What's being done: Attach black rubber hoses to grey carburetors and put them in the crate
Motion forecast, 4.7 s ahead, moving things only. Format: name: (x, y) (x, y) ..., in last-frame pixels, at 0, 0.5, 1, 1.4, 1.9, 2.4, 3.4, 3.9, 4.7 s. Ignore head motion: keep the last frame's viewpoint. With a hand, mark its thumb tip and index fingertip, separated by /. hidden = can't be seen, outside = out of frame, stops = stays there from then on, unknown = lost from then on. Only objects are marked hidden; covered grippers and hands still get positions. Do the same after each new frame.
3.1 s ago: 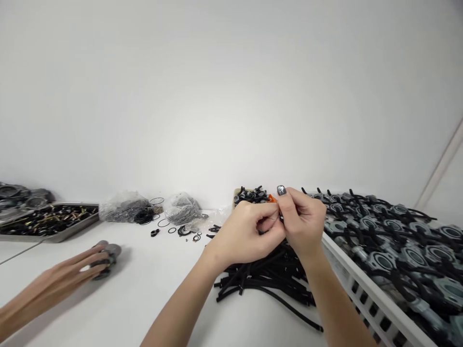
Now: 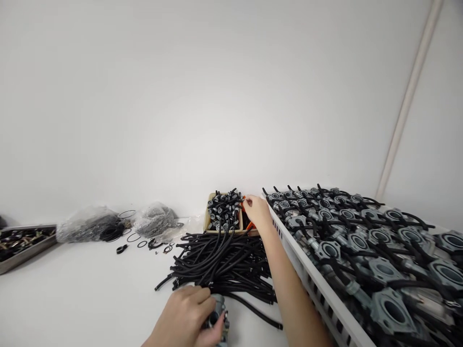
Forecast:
grey metal carburetor: (217, 318) (212, 322) (206, 323) (183, 224) (150, 190) (151, 197) (179, 202) stops
metal cap with curved black rubber sleeve: hidden hidden hidden (254, 191) (255, 174) (246, 178) (218, 183) (211, 183) (211, 181)
left hand: (220, 307)/(207, 325) outside/(204, 284) outside/(207, 296) (171, 211)/(182, 209) (130, 175)/(148, 177) (173, 206)/(129, 168) (193, 212)/(180, 183) (192, 214)/(177, 185) (196, 216)/(185, 189)
right hand: (241, 200)/(243, 202) (232, 218)/(235, 215) (235, 212)/(238, 211) (252, 190)/(254, 190) (251, 172)/(262, 168) (240, 169)/(248, 164) (213, 186)/(216, 177) (206, 191)/(209, 170) (205, 186)/(203, 177)

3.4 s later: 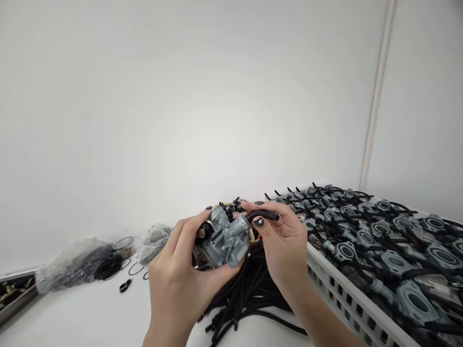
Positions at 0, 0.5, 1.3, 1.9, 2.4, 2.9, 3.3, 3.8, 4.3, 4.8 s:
metal cap with curved black rubber sleeve: (259, 215) (249, 214) (244, 209) (243, 210) (244, 210) (243, 210) (243, 211) (241, 209) (242, 208) (246, 208)
left hand: (227, 243)/(212, 216) (227, 246)/(207, 217) (231, 247)/(213, 219) (231, 246)/(215, 219) (232, 248)/(217, 222) (234, 247)/(218, 222) (236, 246)/(223, 224) stops
right hand: (254, 218)/(257, 209) (245, 223)/(245, 201) (240, 216)/(233, 205) (239, 217)/(234, 209) (239, 218)/(236, 213) (238, 220)/(236, 214) (240, 220)/(235, 214) (236, 224)/(238, 216) (235, 222)/(235, 211) (239, 222)/(237, 214)

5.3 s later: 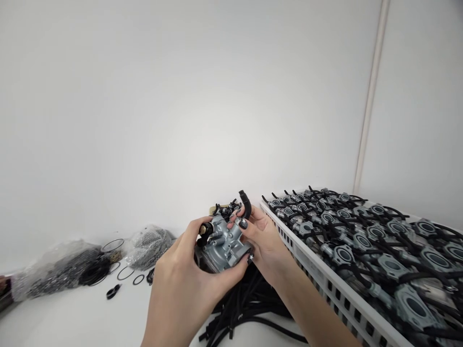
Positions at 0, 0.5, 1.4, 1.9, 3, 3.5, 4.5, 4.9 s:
grey metal carburetor: (223, 246) (224, 246) (226, 250) (224, 254) (223, 261) (221, 254) (227, 259) (236, 273)
metal cap with curved black rubber sleeve: (246, 207) (247, 207) (250, 209) (248, 212) (250, 214) (247, 213) (256, 218) (276, 229)
left hand: (234, 251)/(218, 223) (237, 250)/(217, 224) (243, 256)/(217, 221) (243, 259)/(215, 223) (246, 267)/(214, 228) (242, 258)/(215, 225) (246, 264)/(220, 228) (257, 270)/(234, 231)
right hand: (237, 221)/(238, 217) (239, 215)/(239, 216) (251, 225)/(243, 210) (247, 232)/(246, 216) (247, 234)/(243, 219) (245, 230)/(241, 215) (249, 237)/(250, 221) (269, 256)/(262, 233)

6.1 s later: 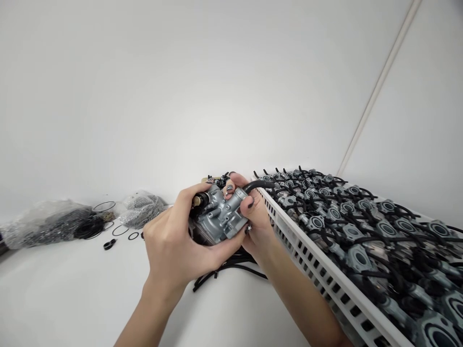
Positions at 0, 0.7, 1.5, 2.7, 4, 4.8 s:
metal cap with curved black rubber sleeve: (255, 186) (243, 180) (242, 181) (242, 180) (238, 177) (243, 177)
right hand: (244, 198)/(233, 179) (237, 182)/(228, 168) (234, 186)/(228, 181) (240, 188)/(230, 172) (238, 192)/(232, 182) (240, 194)/(237, 183)

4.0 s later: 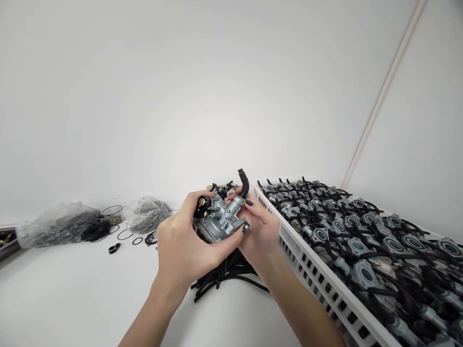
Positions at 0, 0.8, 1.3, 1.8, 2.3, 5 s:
grey metal carburetor: (219, 219) (223, 224) (226, 229) (226, 227) (226, 225) hidden
metal cap with curved black rubber sleeve: (245, 186) (250, 186) (256, 188) (255, 186) (255, 189) (260, 191)
left hand: (235, 223)/(217, 198) (235, 227)/(215, 198) (239, 231)/(219, 201) stops
right hand: (244, 200)/(239, 191) (246, 202)/(244, 192) (253, 208)/(250, 197) (253, 206)/(246, 195) (245, 207)/(245, 194) (250, 209)/(245, 195)

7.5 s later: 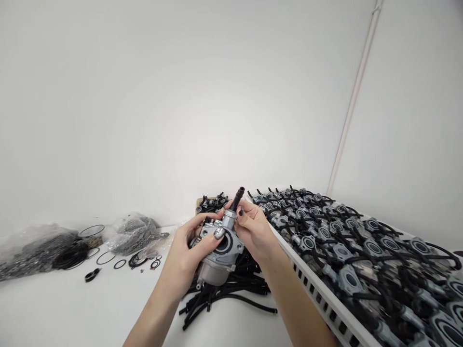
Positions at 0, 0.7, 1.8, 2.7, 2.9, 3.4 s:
grey metal carburetor: (219, 251) (222, 250) (186, 221) (59, 212) (66, 209) (65, 210)
metal cap with curved black rubber sleeve: (236, 201) (241, 207) (166, 181) outside outside outside
left hand: (224, 229)/(221, 215) (228, 238)/(221, 218) (168, 209)/(180, 202) outside/(52, 193) (26, 202)/(67, 196) (5, 205)/(69, 191)
right hand: (235, 210)/(226, 208) (241, 206)/(235, 203) (245, 191)/(237, 186) (228, 249)/(225, 243) (222, 248)/(226, 246) (225, 243)/(222, 246)

